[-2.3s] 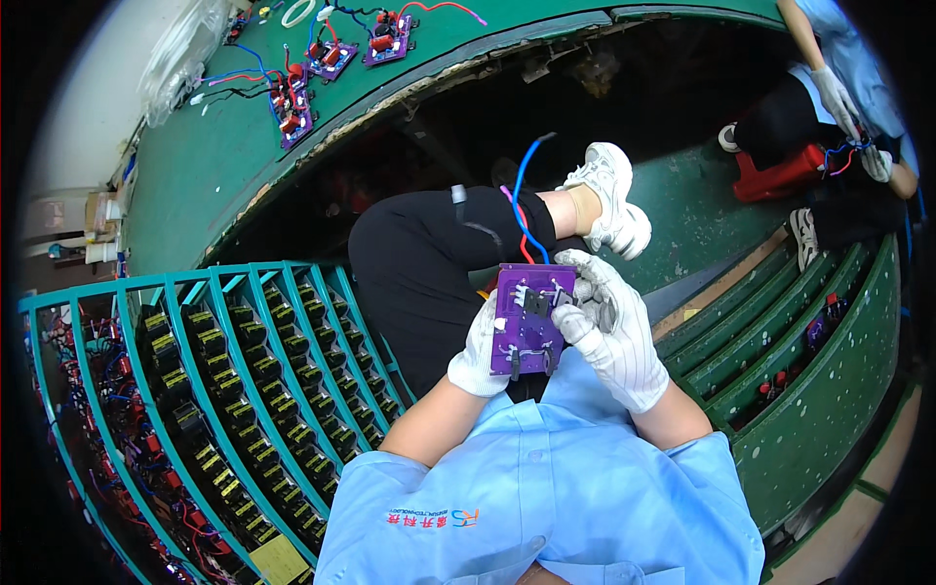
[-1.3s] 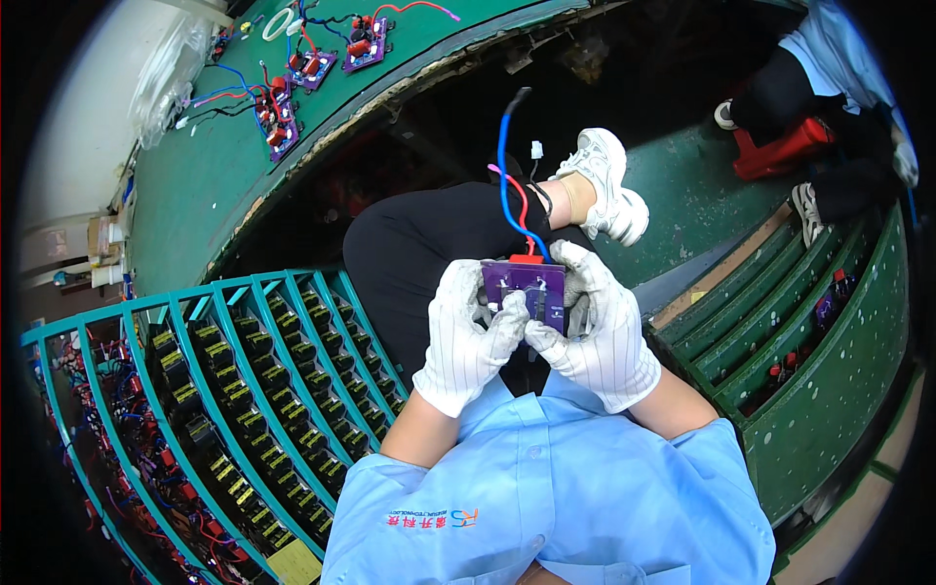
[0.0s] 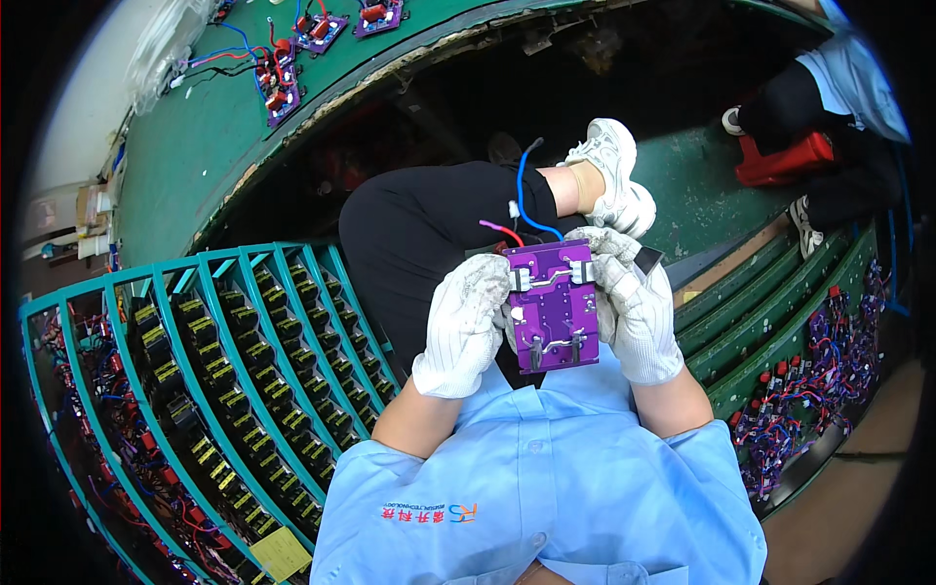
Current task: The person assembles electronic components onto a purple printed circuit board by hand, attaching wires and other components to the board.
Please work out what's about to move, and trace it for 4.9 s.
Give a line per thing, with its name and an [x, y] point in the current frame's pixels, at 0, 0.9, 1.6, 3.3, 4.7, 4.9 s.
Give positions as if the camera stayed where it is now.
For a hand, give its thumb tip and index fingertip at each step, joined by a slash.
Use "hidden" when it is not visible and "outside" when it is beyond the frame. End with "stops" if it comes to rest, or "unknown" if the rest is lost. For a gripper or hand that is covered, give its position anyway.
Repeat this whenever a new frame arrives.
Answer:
purple circuit board with wires: [553, 307] [529, 276] [536, 269] [535, 274] stops
small flat dark tool: [646, 260] hidden [609, 297] [622, 332] stops
left hand: [498, 289]/[496, 267] [407, 259]/[463, 247] [463, 266]/[502, 235] [488, 253]/[500, 206] [475, 279]/[488, 210] [471, 275]/[485, 213]
right hand: [606, 258]/[580, 233] [534, 348]/[589, 233] [556, 308]/[588, 218] [558, 340]/[582, 262] [564, 351]/[607, 268] [563, 352]/[604, 261]

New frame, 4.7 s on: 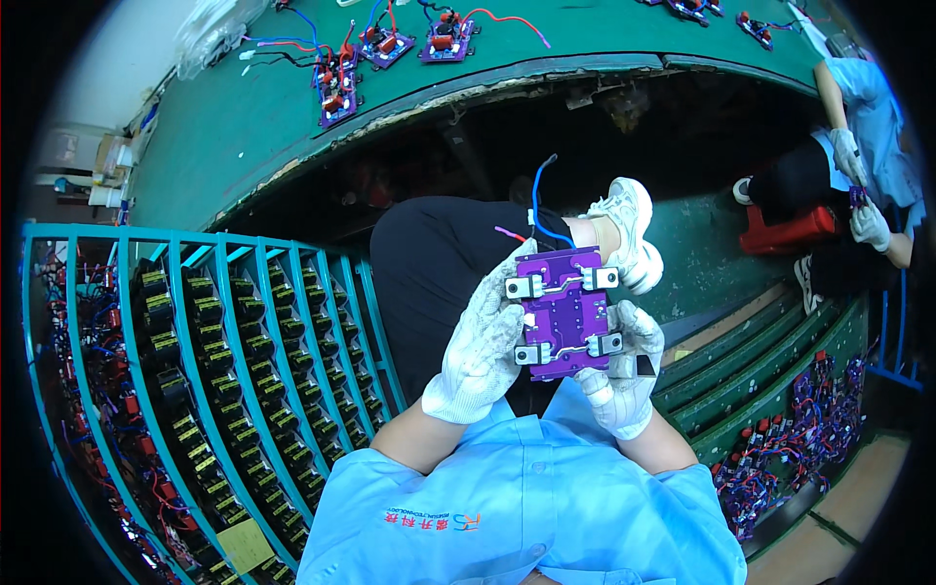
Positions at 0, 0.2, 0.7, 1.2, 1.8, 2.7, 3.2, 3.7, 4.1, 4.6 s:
purple circuit board with wires: [563, 313] [561, 313] [541, 299] [557, 307] [569, 322] [550, 308] [300, 85] [381, 71] hidden hidden
small flat dark tool: [632, 366] [628, 364] hidden hidden hidden hidden [755, 299] hidden hidden hidden
left hand: [515, 306]/[527, 248] [510, 302]/[523, 250] [512, 294]/[501, 249] [523, 306]/[501, 257] [534, 335]/[501, 281] [511, 316]/[475, 263] [324, 128]/[318, 79] [436, 110]/[411, 79] [437, 70]/[413, 67] [404, 41]/[381, 34]
right hand: [575, 382]/[623, 312] [574, 383]/[621, 306] [652, 302]/[625, 271] [634, 305]/[625, 272] [592, 324]/[602, 281] [716, 273]/[724, 234] [743, 275]/[734, 278] [714, 253]/[703, 259] [637, 277]/[634, 257] [720, 448]/[722, 448]

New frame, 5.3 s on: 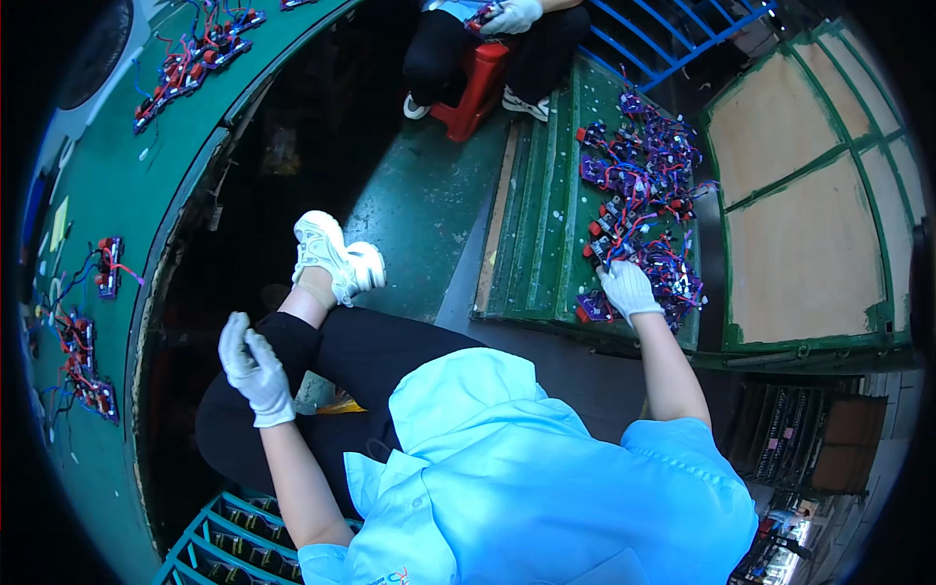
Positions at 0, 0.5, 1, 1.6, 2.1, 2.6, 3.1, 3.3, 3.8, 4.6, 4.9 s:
purple circuit board with wires: [614, 269] [342, 401] [331, 402] [326, 400] [321, 391] [305, 399] [321, 401] [322, 401] [331, 400] [349, 403] [335, 367]
small flat dark tool: hidden [324, 311] hidden hidden [305, 303] hidden hidden hidden hidden hidden hidden
left hand: [249, 334]/[242, 316] [394, 416]/[288, 388] [318, 430]/[290, 370] [311, 418]/[282, 379] [333, 400]/[321, 395] [335, 416]/[306, 370] [292, 419]/[313, 362] [280, 426]/[318, 364] [276, 411]/[338, 359] [301, 388]/[361, 378] [277, 379]/[330, 357]
right hand: [600, 270]/[610, 272] [314, 342]/[345, 359] [305, 365]/[306, 367] [303, 361]/[279, 357] [292, 326]/[318, 350] [299, 360]/[313, 368] [327, 372]/[289, 364] [330, 370]/[292, 366] [337, 365]/[321, 356] [370, 392]/[363, 386] [356, 368]/[344, 361]

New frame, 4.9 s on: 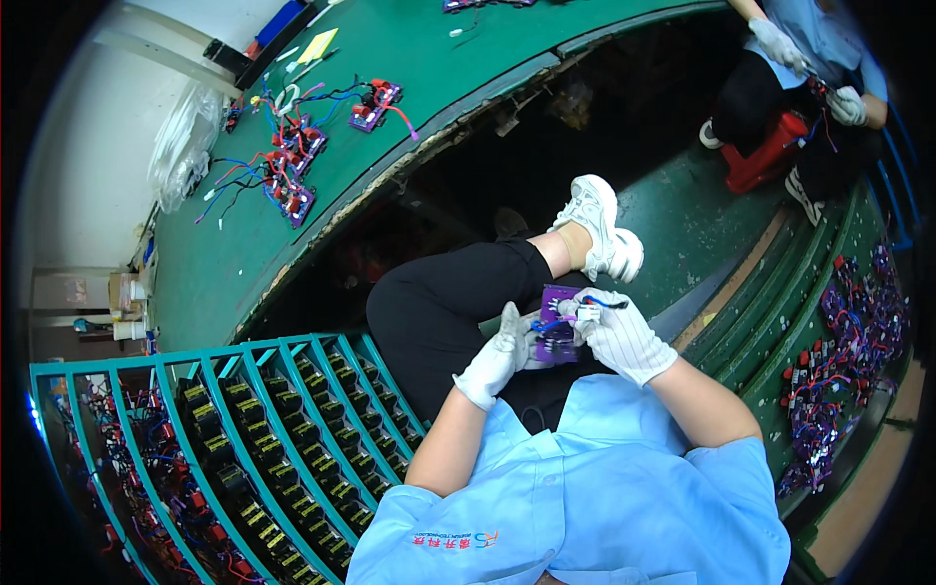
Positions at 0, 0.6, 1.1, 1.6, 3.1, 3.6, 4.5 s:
purple circuit board with wires: [557, 325] [562, 338] [566, 338] [539, 324] [569, 344] [593, 401] [557, 344]
left hand: [502, 299]/[553, 312] [527, 339]/[541, 334] [524, 305]/[569, 308] [465, 298]/[538, 300] [528, 291]/[590, 306] [605, 365]/[610, 359] [516, 298]/[543, 285]
right hand: [575, 339]/[567, 325] [537, 387]/[521, 322] [574, 362]/[573, 305] [589, 360]/[588, 334] [679, 321]/[652, 351] [594, 304]/[589, 311] [543, 381]/[543, 317]

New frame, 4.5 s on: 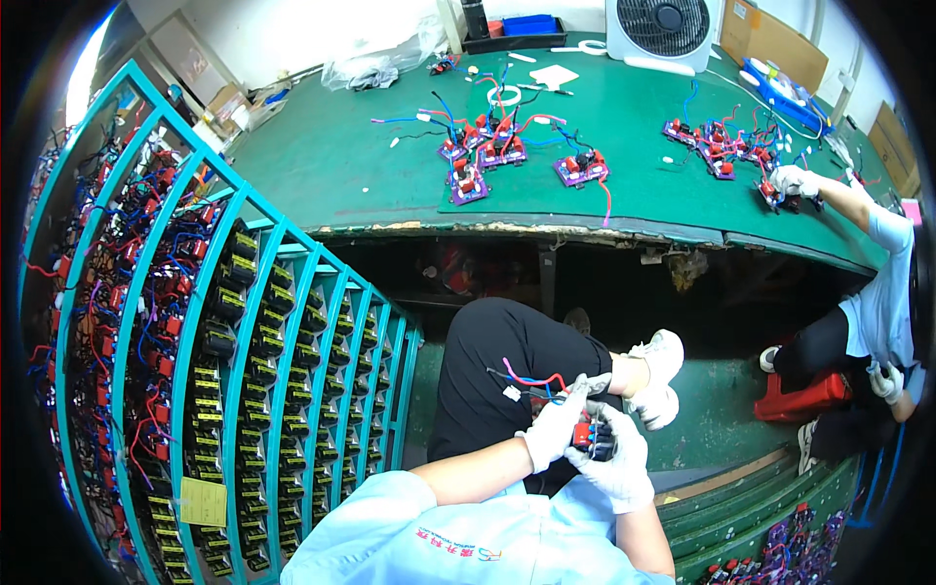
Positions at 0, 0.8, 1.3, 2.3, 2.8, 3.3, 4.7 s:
purple circuit board with wires: [591, 436] [627, 449] [627, 437] [623, 449] [657, 446] [658, 450] [674, 450]
left hand: [581, 384]/[603, 388] [597, 418]/[602, 433] [627, 457]/[617, 454] [626, 488]/[660, 406] [595, 405]/[605, 345] [620, 493]/[642, 416] [716, 454]/[713, 417]
right hand: [569, 455]/[602, 409] [637, 433]/[634, 425] [634, 428]/[623, 420] [651, 425]/[632, 411] [684, 433]/[658, 413] [677, 459]/[680, 416] [667, 451]/[687, 429]

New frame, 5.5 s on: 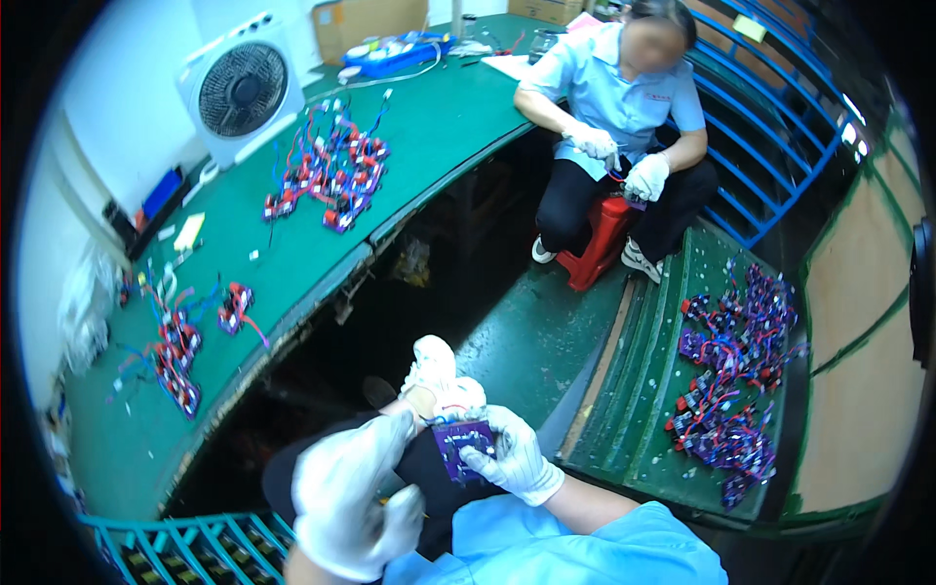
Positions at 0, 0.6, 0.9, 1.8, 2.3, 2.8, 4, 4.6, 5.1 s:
purple circuit board with wires: [465, 449] [429, 467] [435, 488] [419, 493] [413, 502] [418, 500] [431, 478] [404, 460] [413, 452]
small flat dark tool: hidden hidden hidden hidden hidden hidden [469, 434] [453, 471] [474, 453]
left hand: [416, 517]/[370, 442] [417, 472]/[402, 453] [400, 487]/[406, 469] [372, 486]/[389, 491] [369, 496]/[383, 492] [393, 504]/[387, 484] [408, 500]/[390, 465] [394, 473]/[381, 443] [415, 478]/[389, 437]
right hand: [453, 460]/[456, 428] [432, 479]/[433, 450] [451, 474]/[437, 456] [441, 473]/[419, 461] [433, 477]/[414, 461] [436, 474]/[417, 465] [443, 439]/[432, 433] [415, 497]/[421, 439] [438, 470]/[435, 427]

